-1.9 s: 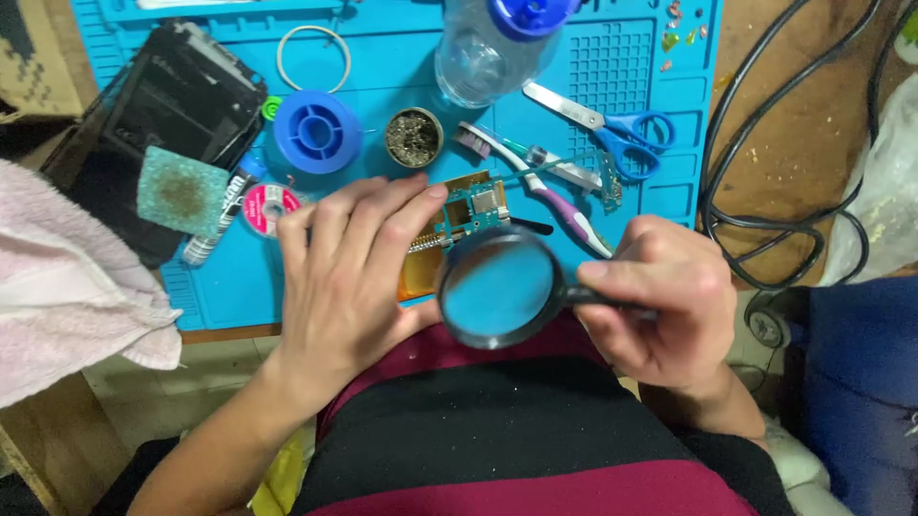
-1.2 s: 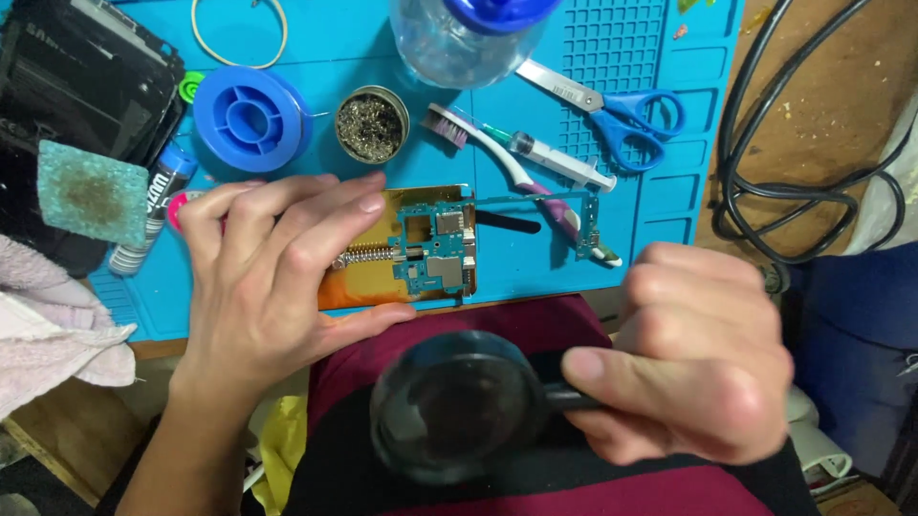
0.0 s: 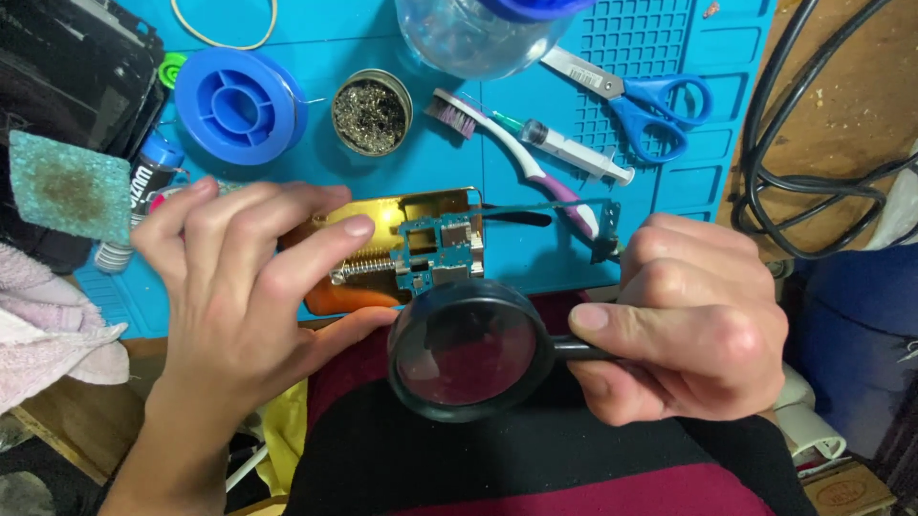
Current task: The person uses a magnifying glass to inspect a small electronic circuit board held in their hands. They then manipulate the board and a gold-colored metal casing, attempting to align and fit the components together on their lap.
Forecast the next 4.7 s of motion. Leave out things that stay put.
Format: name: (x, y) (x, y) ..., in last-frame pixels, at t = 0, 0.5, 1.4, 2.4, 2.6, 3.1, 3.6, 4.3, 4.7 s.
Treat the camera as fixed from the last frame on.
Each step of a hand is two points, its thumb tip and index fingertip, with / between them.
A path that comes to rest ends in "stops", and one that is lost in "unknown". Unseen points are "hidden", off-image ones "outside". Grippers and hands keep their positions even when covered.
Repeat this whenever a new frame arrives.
black magnifying glass: (476, 350) (482, 324) (473, 286) (487, 282) (483, 275) (476, 269) (474, 267) (475, 289) (474, 289)
teal circuit board: (439, 251) (438, 254) (437, 234) (439, 232) (433, 230) (433, 226) (433, 225) (440, 234) (439, 234)
left hand: (400, 308)/(354, 224) (394, 304)/(351, 249) (395, 296)/(354, 244) (394, 295)/(354, 232) (393, 294)/(355, 230) (390, 289)/(356, 227) (393, 295)/(358, 226) stops
right hand: (587, 374)/(578, 309) (585, 345)/(580, 291) (564, 304)/(574, 259) (585, 299)/(574, 255) (576, 291)/(571, 249) (569, 285)/(570, 245) (568, 282)/(566, 243) (563, 311)/(569, 265) (563, 308)/(564, 259)

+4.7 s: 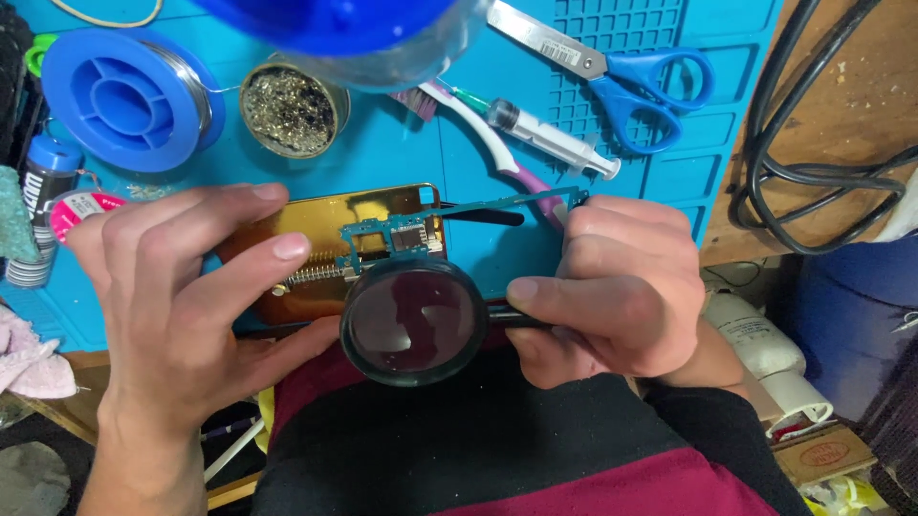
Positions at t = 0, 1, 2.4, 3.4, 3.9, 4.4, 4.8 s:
black magnifying glass: (419, 322) (445, 385) (451, 391) (447, 368) (443, 356) (440, 350) (430, 375)
gold metal board holder with spring clamp: (327, 255) (336, 260) (346, 262) (344, 271) (344, 271) (334, 272) (331, 276)
teal circuit board: (393, 241) (400, 257) (408, 256) (406, 249) (404, 245) (396, 242) (394, 245)
left hand: (349, 304)/(296, 235) (372, 306)/(298, 232) (369, 317)/(313, 235) (351, 351)/(313, 234) (343, 368)/(313, 236) (314, 371)/(306, 244) (298, 392)/(304, 236)
right hand: (521, 345)/(525, 284) (561, 423)/(577, 345) (559, 435)/(585, 355) (561, 406)/(580, 332) (556, 397)/(582, 328) (547, 399)/(585, 327) (550, 422)/(593, 354)

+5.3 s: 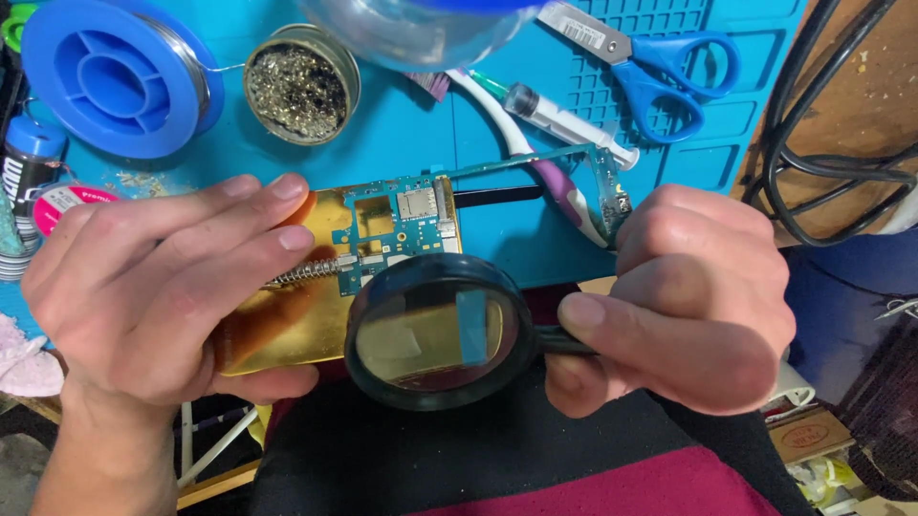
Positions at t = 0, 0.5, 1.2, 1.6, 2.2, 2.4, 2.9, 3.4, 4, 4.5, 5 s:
black magnifying glass: (446, 331) (445, 330) (444, 328) (444, 324) (437, 318) (434, 318) (436, 311) (435, 318) (439, 327) (451, 412) (454, 391)
gold metal board holder with spring clamp: (331, 274) (332, 274) (330, 275) (328, 276) (317, 282) (313, 282) (319, 282) (326, 278) (331, 276) stops
left hand: (306, 395)/(298, 232) (303, 396)/(295, 234) (299, 400)/(293, 232) (302, 399)/(296, 231) (267, 411)/(290, 218) (264, 390)/(285, 222) (280, 407)/(288, 223) (298, 393)/(294, 228) (305, 394)/(300, 231) (301, 392)/(300, 230) (309, 389)/(307, 232)
right hand: (559, 378)/(582, 302) (559, 374)/(580, 302) (556, 374)/(588, 304) (552, 369)/(589, 305) (548, 368)/(585, 299) (543, 371)/(581, 295) (546, 364)/(586, 292) (548, 368)/(579, 294) (551, 375)/(582, 305) (576, 459)/(617, 378) (572, 448)/(624, 371)

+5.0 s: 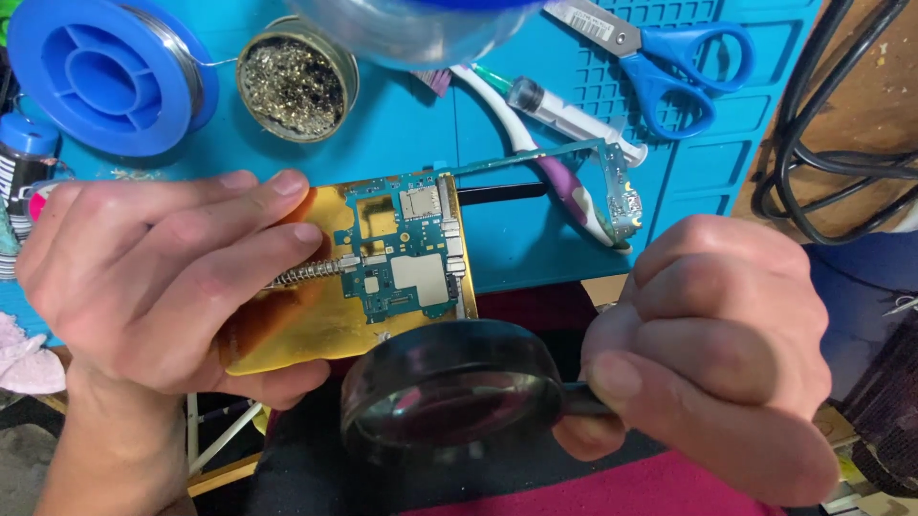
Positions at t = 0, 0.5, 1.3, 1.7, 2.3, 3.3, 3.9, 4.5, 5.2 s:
black magnifying glass: (458, 396) (456, 393) (450, 389) (451, 385) (451, 382) (453, 380) (455, 409) (675, 430) (690, 456)
gold metal board holder with spring clamp: (336, 272) (338, 273) (336, 273) (336, 272) (336, 272) (337, 271) (333, 276) (292, 308) (285, 333)
teal circuit board: (402, 245) (403, 247) (403, 245) (402, 244) (401, 244) (401, 244) (399, 249) (377, 294) (371, 324)
left hand: (309, 391)/(307, 229) (319, 384)/(307, 230) (321, 378)/(307, 230) (316, 377)/(304, 231) (317, 378)/(301, 231) (314, 379)/(303, 232) (314, 388)/(300, 237) (325, 390)/(273, 269) (350, 378)/(296, 275)
right hand: (580, 456)/(635, 376) (578, 453)/(636, 372) (572, 451)/(627, 372) (571, 444)/(623, 366) (566, 440)/(627, 365) (577, 436)/(630, 366) (619, 404)/(648, 373) outside/(805, 415) outside/(721, 396)

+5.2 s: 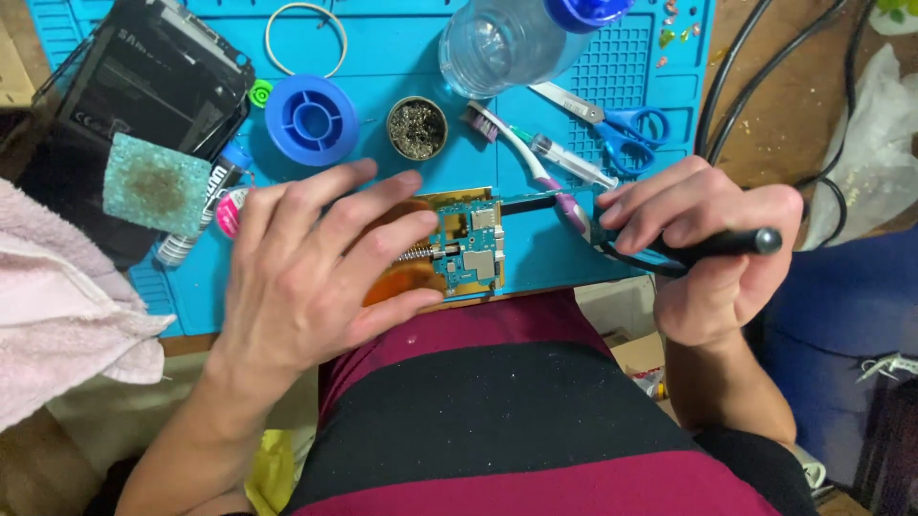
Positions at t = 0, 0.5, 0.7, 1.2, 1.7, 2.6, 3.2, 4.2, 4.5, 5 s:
black magnifying glass: (666, 257) (664, 251) (665, 249) (658, 243) (661, 239) (672, 241) (669, 242) (670, 242) (668, 243) (652, 241)
gold metal board holder with spring clamp: (413, 252) (439, 244) (441, 244) (435, 238) (438, 232) (435, 237) (434, 237) (435, 236) (435, 236) (425, 239)
teal circuit board: (468, 245) (486, 241) (487, 240) (481, 236) stops
left hand: (449, 289)/(427, 211) (515, 278)/(496, 202) (515, 279)/(497, 202) (508, 267)/(486, 214) (510, 260)/(466, 212) (502, 274)/(472, 207) (493, 270)/(473, 204) (497, 265)/(472, 205) (497, 265)/(472, 206) (435, 277)/(402, 273)
right hand: (733, 259)/(677, 238) (714, 267)/(663, 249) (715, 263)/(661, 243) (712, 261)/(663, 236) (706, 256)/(659, 232) (705, 261)/(656, 235) (706, 261)/(653, 238) (703, 263)/(652, 235) (700, 261)/(650, 234) (705, 255)/(660, 232)

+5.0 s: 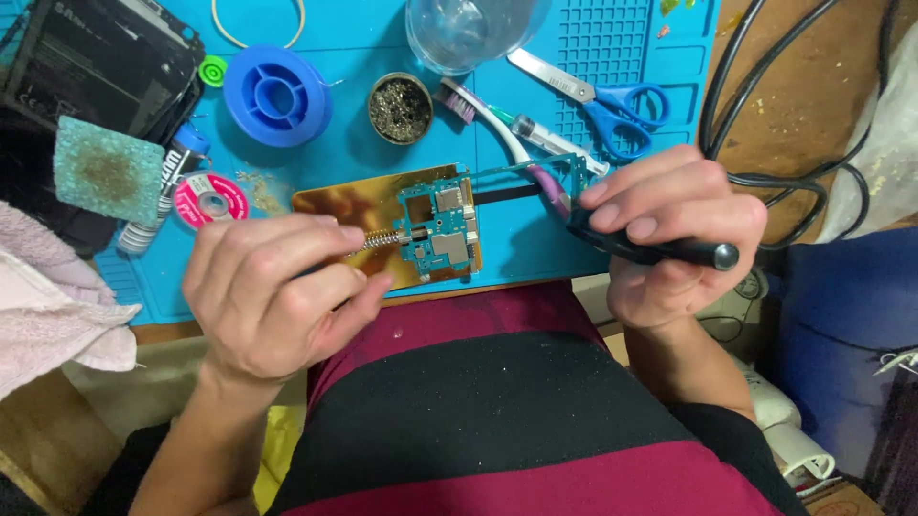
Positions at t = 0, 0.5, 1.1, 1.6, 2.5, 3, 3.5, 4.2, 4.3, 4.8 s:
black magnifying glass: (624, 242) (585, 270) (518, 273) (533, 252) (606, 223) (711, 236) (738, 126) (715, 102) stops
gold metal board holder with spring clamp: (382, 234) (364, 245) (364, 230) (361, 222) (369, 202) (383, 219) (403, 226) (413, 234) (416, 235) (399, 248)
teal circuit board: (439, 226) (425, 234) (419, 218) (417, 213) (431, 199) (438, 207) (445, 211) (454, 229) (457, 231) (444, 244)
left hand: (391, 274)/(356, 270) (411, 288)/(364, 181) (402, 269)/(363, 179) (399, 264)/(378, 219) (394, 219)/(400, 229) (436, 264)/(390, 176) (457, 262)/(423, 150) (459, 269)/(418, 169) (460, 270)/(415, 166) (449, 281)/(416, 190)
right hand: (679, 262)/(636, 231) (625, 325)/(643, 268) (534, 314)/(522, 277) (528, 302)/(543, 257) (690, 284)/(626, 229) (863, 223)/(751, 198) (778, 62)/outside (729, 134)/(757, 70) (676, 221)/(697, 139) (568, 264)/(601, 164)

